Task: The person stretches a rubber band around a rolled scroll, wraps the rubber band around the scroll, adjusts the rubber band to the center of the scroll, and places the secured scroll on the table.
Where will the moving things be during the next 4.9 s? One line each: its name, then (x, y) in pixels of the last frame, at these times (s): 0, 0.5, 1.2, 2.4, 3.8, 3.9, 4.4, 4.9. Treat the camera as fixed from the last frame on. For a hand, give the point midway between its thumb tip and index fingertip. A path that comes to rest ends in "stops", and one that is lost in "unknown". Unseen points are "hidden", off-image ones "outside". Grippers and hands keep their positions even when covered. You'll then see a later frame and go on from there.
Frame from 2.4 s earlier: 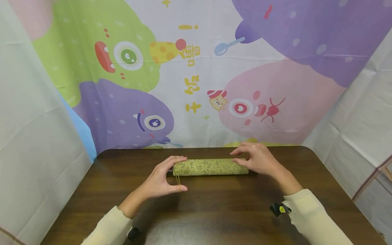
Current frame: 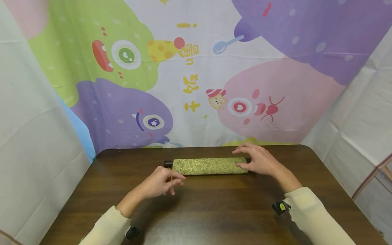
left hand: (182, 178) (179, 184) (176, 189) (176, 187) (178, 177) (178, 177) (171, 180) (174, 180)
right hand: (231, 157) (230, 160) (230, 164) (233, 165) (235, 162) stops

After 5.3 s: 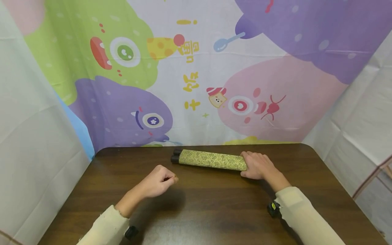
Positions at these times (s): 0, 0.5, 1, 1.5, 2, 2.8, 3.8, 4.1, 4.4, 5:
rolled green-gold scroll with dark ends: (212, 160) (212, 160) (212, 160) (212, 160) (212, 160) (212, 160) (213, 161) (217, 156) (220, 155) (227, 153)
thin yellow rubber band: (176, 178) (179, 172) (181, 165) (175, 163) (172, 156) (164, 152) (167, 157) (166, 158) stops
left hand: (169, 178) (171, 175) (178, 165) (178, 161) (174, 156) (168, 150) (172, 154) stops
right hand: (237, 163) (237, 163) (237, 162) (237, 163) (237, 163) (237, 163) (239, 162) (242, 159) (246, 158) (253, 155)

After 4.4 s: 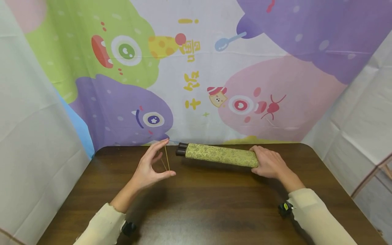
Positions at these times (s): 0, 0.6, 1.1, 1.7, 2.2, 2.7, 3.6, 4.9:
rolled green-gold scroll with dark ends: (220, 154) (227, 153) (233, 152) (234, 153) (233, 154) (231, 155) (228, 158) (226, 165)
thin yellow rubber band: (167, 158) (166, 159) (165, 159) (164, 160) (168, 160) (172, 160) (180, 159) (183, 160)
left hand: (172, 155) (171, 157) (170, 156) (169, 156) (172, 156) (177, 157) (184, 157) (187, 159)
right hand: (246, 158) (253, 155) (260, 156) (260, 156) (259, 157) (257, 157) (255, 159) (252, 162)

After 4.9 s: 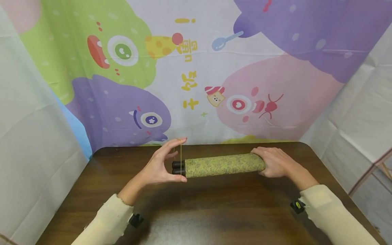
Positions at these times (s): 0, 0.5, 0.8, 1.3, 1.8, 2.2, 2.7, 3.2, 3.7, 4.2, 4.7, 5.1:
rolled green-gold scroll with dark ends: (224, 165) (222, 165) (222, 166) (220, 164) (220, 161) (222, 155) (221, 154) (220, 155) (219, 155) (219, 154) (218, 151) (219, 150)
thin yellow rubber band: (181, 161) (183, 158) (183, 157) (188, 164) (193, 177) (194, 178) (189, 179) (194, 184) (193, 183) (189, 179) (188, 177) (186, 173)
left hand: (185, 159) (187, 157) (187, 157) (193, 164) (199, 174) (199, 178) (199, 181) (201, 187) (202, 188) (200, 184) (199, 181) (192, 175)

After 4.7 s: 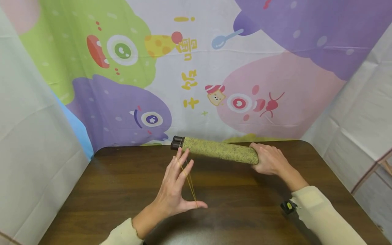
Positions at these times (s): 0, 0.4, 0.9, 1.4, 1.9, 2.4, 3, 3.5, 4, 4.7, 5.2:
thin yellow rubber band: (188, 176) (186, 172) (186, 170) (186, 169) (185, 166) (183, 162) (178, 157) (175, 154) (174, 154) (173, 157) (172, 159)
left hand: (199, 180) (192, 174) (190, 174) (185, 172) (180, 168) (175, 161) (171, 154) (166, 148) (167, 149) (171, 151) (172, 151)

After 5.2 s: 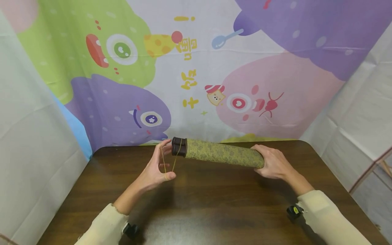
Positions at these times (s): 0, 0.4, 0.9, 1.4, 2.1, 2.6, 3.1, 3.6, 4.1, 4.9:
rolled green-gold scroll with dark ends: (223, 153) (223, 154) (222, 156) (221, 158) (220, 160) (218, 161) stops
left hand: (172, 152) (172, 152) (170, 151) (170, 152) (176, 157) (176, 160) stops

